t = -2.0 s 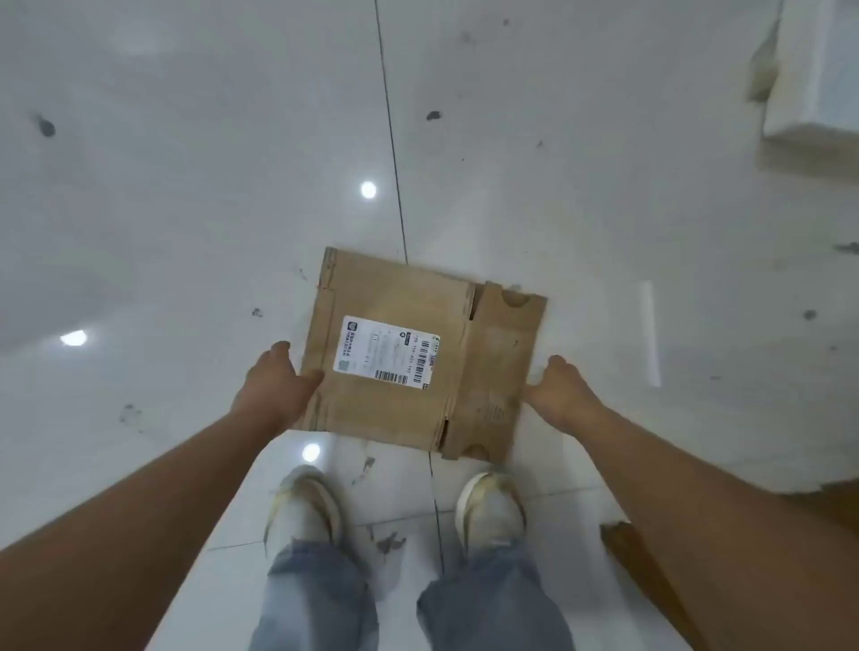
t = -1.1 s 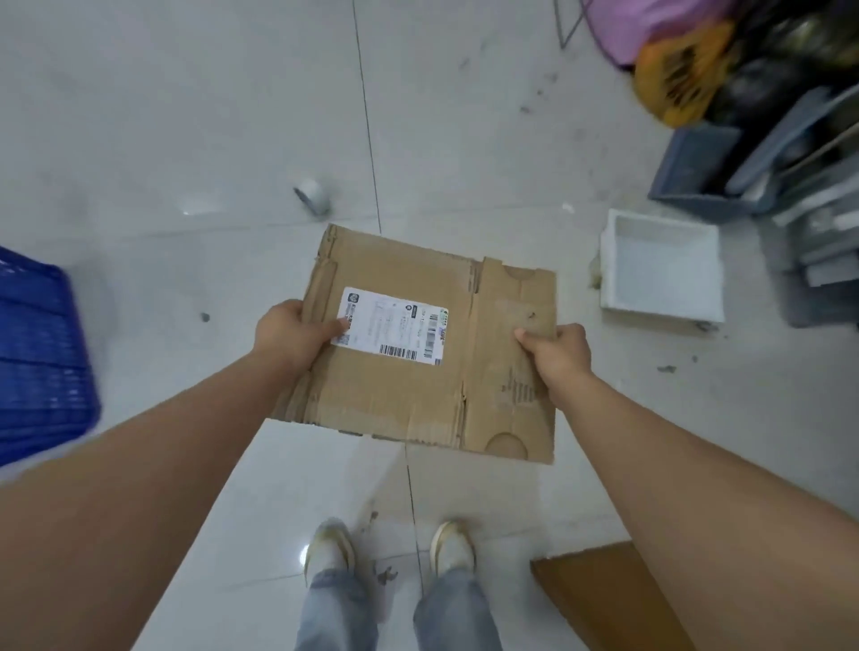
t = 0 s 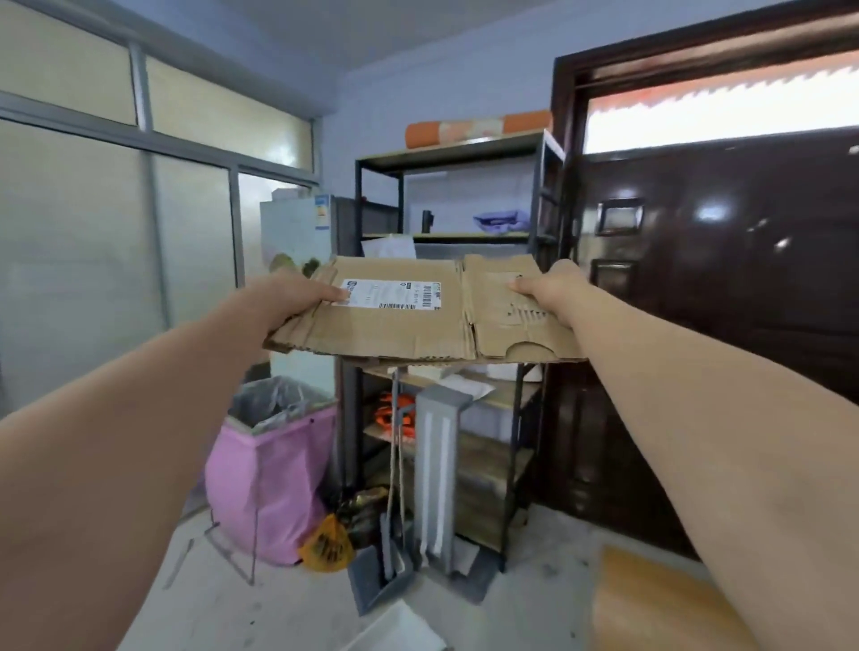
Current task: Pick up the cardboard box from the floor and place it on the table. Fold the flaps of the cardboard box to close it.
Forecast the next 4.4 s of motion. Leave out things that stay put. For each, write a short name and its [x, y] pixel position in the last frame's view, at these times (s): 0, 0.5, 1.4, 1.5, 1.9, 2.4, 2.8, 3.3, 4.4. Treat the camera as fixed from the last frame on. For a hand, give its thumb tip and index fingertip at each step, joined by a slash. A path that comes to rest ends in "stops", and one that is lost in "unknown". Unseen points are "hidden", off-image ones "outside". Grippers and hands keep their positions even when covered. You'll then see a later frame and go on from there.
brown cardboard box with white label: [427, 309] outside hidden hidden hidden hidden outside outside outside
left hand: [354, 297]/[319, 295] outside/[787, 300] unknown
right hand: [503, 276]/[536, 281] outside unknown

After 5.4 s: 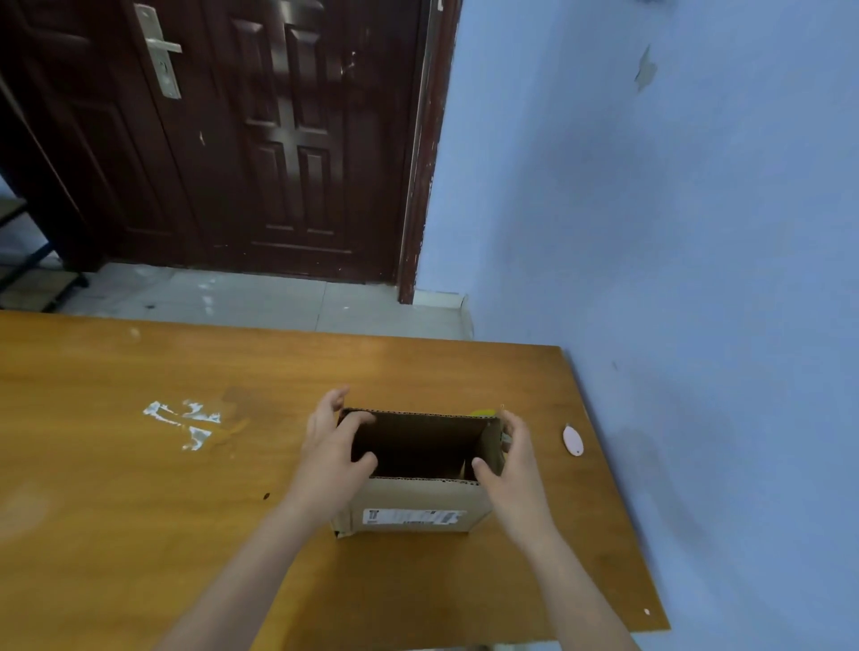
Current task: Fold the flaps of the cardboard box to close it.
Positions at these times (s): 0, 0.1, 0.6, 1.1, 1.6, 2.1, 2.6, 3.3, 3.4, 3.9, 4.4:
brown cardboard box with white label: [416, 477] [416, 475] [415, 466] [412, 474] [429, 483] [422, 496] [424, 494] [423, 492] [418, 491] [386, 488] [381, 477]
yellow roll of packing tape: [486, 413] [486, 413] [486, 413] [486, 413] [486, 413] [486, 413] [486, 413] [486, 413] [486, 413] [486, 413] [490, 436]
left hand: [371, 449]/[379, 422] [374, 453]/[374, 414] [394, 433]/[381, 394] [373, 459]/[379, 426] [400, 501]/[408, 478] [395, 524]/[389, 486] [384, 501]/[351, 441] [380, 491]/[384, 455] [371, 489]/[378, 452] [418, 509]/[405, 477] [420, 491]/[405, 460]
right hand: [476, 456]/[499, 409] [477, 463]/[482, 431] [445, 488]/[465, 430] [440, 489]/[466, 443] [463, 492]/[479, 451] [452, 501]/[462, 465] [474, 497]/[488, 452] [469, 491]/[470, 452] [458, 495]/[470, 452] [455, 484]/[461, 453] [455, 452]/[474, 450]

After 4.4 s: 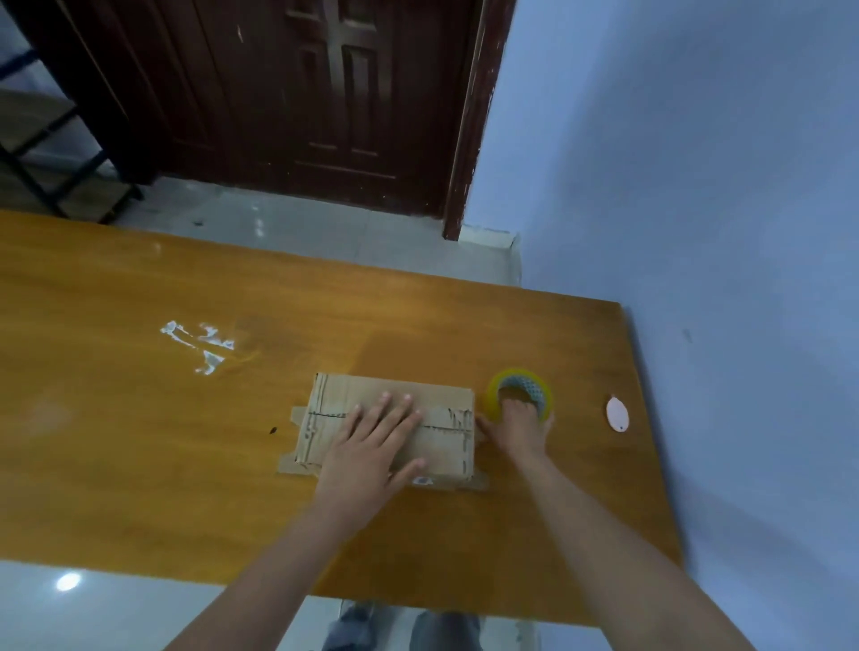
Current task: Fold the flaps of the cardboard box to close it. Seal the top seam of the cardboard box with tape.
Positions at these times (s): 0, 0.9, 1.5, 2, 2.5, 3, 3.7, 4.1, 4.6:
yellow roll of packing tape: [519, 397] [548, 406] [458, 410] [436, 424] [482, 445] [521, 422] [515, 435] [502, 418] [494, 411]
left hand: [425, 456]/[415, 417] [414, 445]/[413, 400] [471, 369]/[478, 324] [373, 292]/[377, 309] [376, 355]/[380, 360] [400, 368]/[400, 360] [389, 405]/[394, 413] [369, 411]/[378, 422] [367, 411]/[375, 418]
right hand: [477, 411]/[499, 410] [554, 382]/[540, 383] [474, 342]/[452, 370] [459, 368]/[445, 384] [469, 429]/[504, 446] [496, 416]/[521, 432] [485, 430]/[494, 435] [488, 401]/[488, 412] [471, 378]/[480, 399]

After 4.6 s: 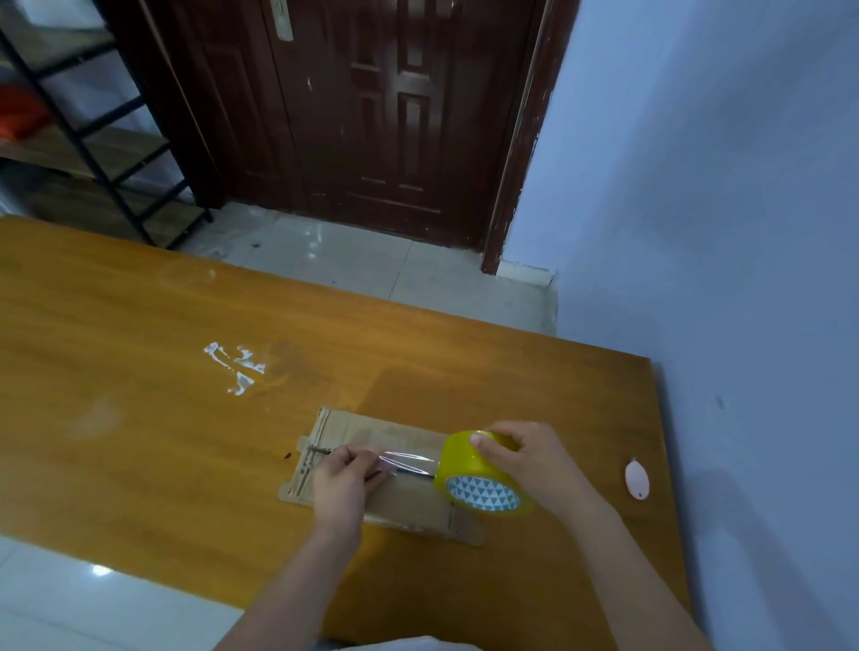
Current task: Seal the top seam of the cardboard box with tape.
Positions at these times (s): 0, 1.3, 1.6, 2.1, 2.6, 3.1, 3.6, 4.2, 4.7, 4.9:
yellow roll of packing tape: [482, 474] [507, 491] [504, 478] [507, 480] [523, 489] [496, 477] [503, 474] [535, 488] [514, 485] [507, 482]
left hand: [371, 452]/[376, 460] [351, 452]/[355, 453] [350, 433]/[349, 437] [351, 437]/[350, 445] [341, 434]/[341, 438] [323, 430]/[331, 429] [316, 430]/[325, 435] [314, 428]/[317, 432] [293, 424]/[301, 427] [288, 424]/[300, 427]
right hand: [469, 434]/[476, 456] [506, 484]/[504, 481] [490, 448]/[510, 468] [459, 439]/[473, 437] [478, 447]/[493, 446] [493, 450]/[493, 463] [475, 442]/[481, 458] [487, 445]/[516, 462] [475, 443]/[498, 459] [468, 438]/[488, 458]

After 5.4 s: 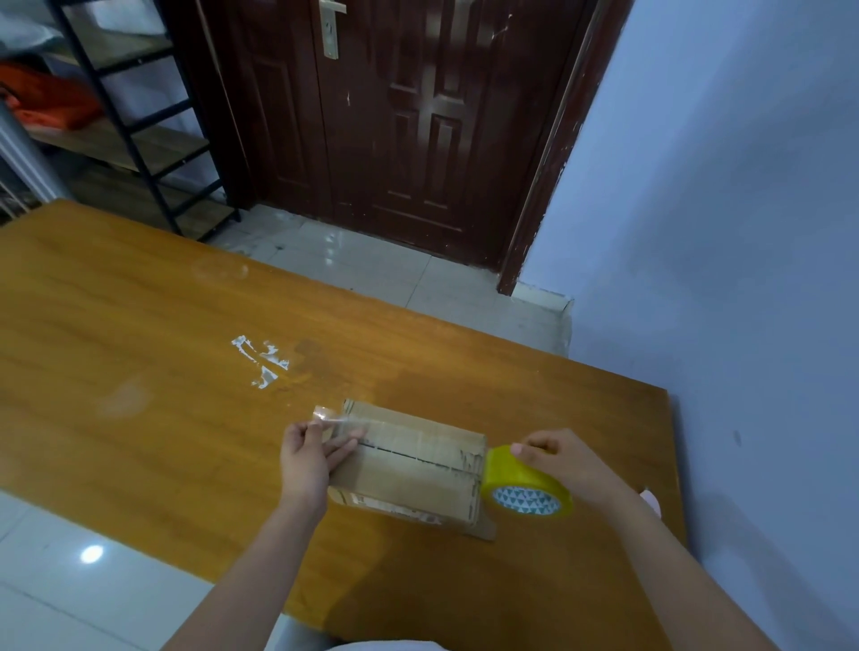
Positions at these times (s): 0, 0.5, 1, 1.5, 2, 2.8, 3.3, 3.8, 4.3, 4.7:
yellow roll of packing tape: [526, 483] [538, 480] [540, 492] [528, 488] [522, 489] [509, 501] [489, 508] [491, 509] [490, 512] [489, 517]
left hand: [316, 420]/[323, 424] [318, 422]/[330, 427] [318, 424]/[326, 423] [312, 422]/[326, 422] [312, 408]/[322, 414] [300, 417]/[309, 424] [301, 398]/[310, 409] [301, 398]/[311, 408] [304, 411]/[312, 418] [313, 418]/[319, 428]
right hand: [508, 443]/[512, 465] [503, 441]/[529, 468] [503, 448]/[520, 458] [490, 447]/[506, 447] [485, 450]/[508, 463] [479, 460]/[504, 480] [469, 461]/[491, 483] [469, 460]/[492, 483] [466, 459]/[487, 474] [465, 461]/[486, 477]

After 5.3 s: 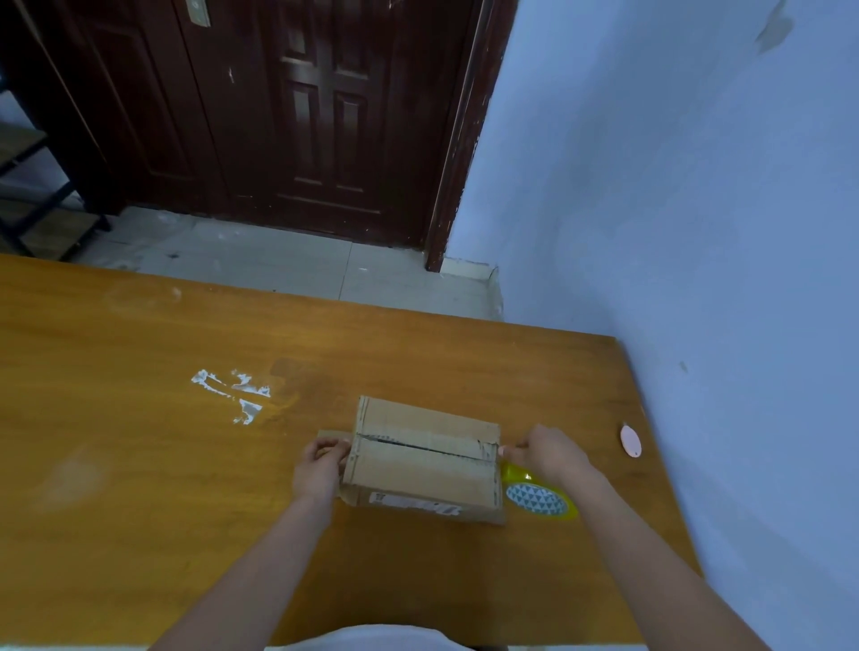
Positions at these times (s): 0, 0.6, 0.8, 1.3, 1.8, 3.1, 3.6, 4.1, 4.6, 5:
brown cardboard box with white label: [423, 456] [412, 456] [411, 457] [412, 451] [387, 398] [397, 392] stops
yellow roll of packing tape: [538, 490] [528, 500] [527, 501] [512, 513] [456, 485] [448, 491] [453, 505] [455, 539] stops
left hand: [344, 444]/[344, 445] [377, 415]/[346, 392] [372, 415]/[341, 390] [362, 391]/[357, 401] [437, 402]/[434, 386] [433, 433]/[427, 391] [432, 432]/[425, 396] [431, 433]/[427, 394] [426, 424]/[429, 396] [426, 457]/[435, 437]
right hand: [500, 444]/[517, 455] [491, 452]/[506, 463] [491, 453]/[508, 472] [482, 461]/[510, 484] [454, 451]/[456, 466] [442, 490]/[436, 487] [452, 479]/[449, 486] [441, 489]/[468, 521] [437, 492]/[458, 509] [452, 476]/[456, 524]

